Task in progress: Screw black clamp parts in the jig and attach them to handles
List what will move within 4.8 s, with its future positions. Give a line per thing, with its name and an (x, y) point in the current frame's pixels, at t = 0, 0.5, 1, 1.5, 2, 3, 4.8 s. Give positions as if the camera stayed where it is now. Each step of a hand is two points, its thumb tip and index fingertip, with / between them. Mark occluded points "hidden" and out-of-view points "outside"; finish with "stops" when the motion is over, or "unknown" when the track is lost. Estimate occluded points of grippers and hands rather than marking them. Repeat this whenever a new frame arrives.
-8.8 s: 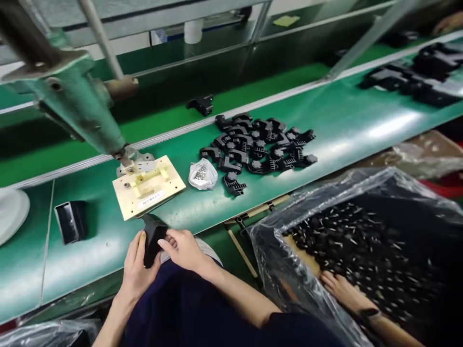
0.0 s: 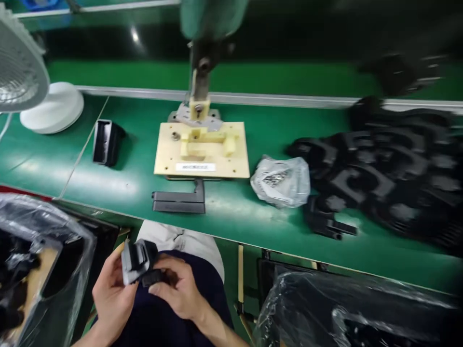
black curved clamp part: (137, 260) (159, 268) (174, 271) (260, 269) (261, 241) (206, 144) (210, 145)
black round clamp knob: (152, 279) (167, 273) (193, 266) (272, 253) (259, 245) (198, 145) (199, 147)
right hand: (147, 288)/(147, 269) (169, 287)/(153, 261) (196, 280)/(192, 246) (280, 248)/(252, 230) (246, 239)/(265, 224) (195, 150)/(196, 128) (287, 186)/(277, 187)

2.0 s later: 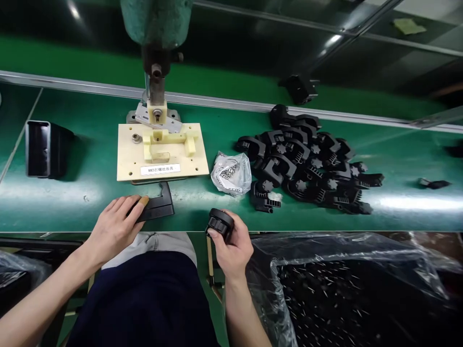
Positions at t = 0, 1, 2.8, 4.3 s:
black curved clamp part: (220, 225) (167, 142) (171, 143) (171, 143)
black round clamp knob: (218, 228) (161, 145) stops
left hand: (138, 212)/(148, 199) (124, 207)/(134, 206) (185, 339)/(195, 315) (185, 256)/(200, 244)
right hand: (209, 225)/(222, 210) (157, 150)/(156, 127) (235, 175)/(228, 176) (253, 178)/(253, 172)

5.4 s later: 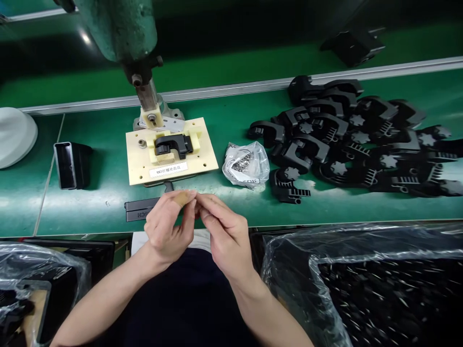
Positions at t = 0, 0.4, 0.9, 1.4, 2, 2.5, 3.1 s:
small metal screw: (196, 195) (193, 195) (186, 193) (163, 135) (158, 129) hidden hidden
left hand: (192, 199)/(196, 193) (189, 185)/(182, 182) (183, 190)/(178, 185) (145, 137)/(143, 130) (161, 131)/(148, 106) (160, 126)/(144, 100) (156, 128)/(149, 100)
right hand: (201, 208)/(189, 192) (199, 197)/(192, 198) (188, 193)/(185, 201) (165, 136)/(165, 142) (159, 128)/(159, 136) (164, 128)/(164, 133) (164, 126)/(165, 133)

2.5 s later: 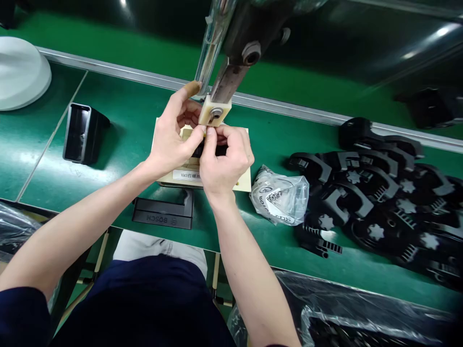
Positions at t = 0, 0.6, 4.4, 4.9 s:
black BOSCH handle housing: (164, 211) (164, 211) (161, 216) (181, 233)
left hand: (211, 124)/(203, 83) (209, 125)/(215, 84) (137, 220)/(139, 201) (131, 241)/(148, 218)
right hand: (213, 127)/(208, 133) (214, 125)/(210, 133) (194, 230)/(200, 205) unknown

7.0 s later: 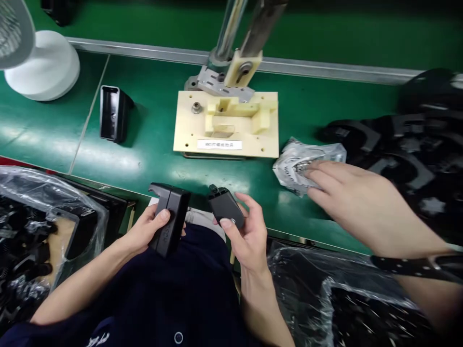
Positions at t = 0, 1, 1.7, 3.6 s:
black BOSCH handle housing: (170, 219) (145, 234) (140, 226) (201, 201)
black curved clamp part: (226, 207) (167, 225) (155, 238) (241, 212)
left hand: (169, 207)/(178, 217) (158, 216)/(154, 227) (141, 218)/(145, 222) (193, 224)/(193, 198)
right hand: (222, 214)/(230, 196) (177, 227)/(174, 229) (156, 244)/(161, 244) (206, 257)/(225, 220)

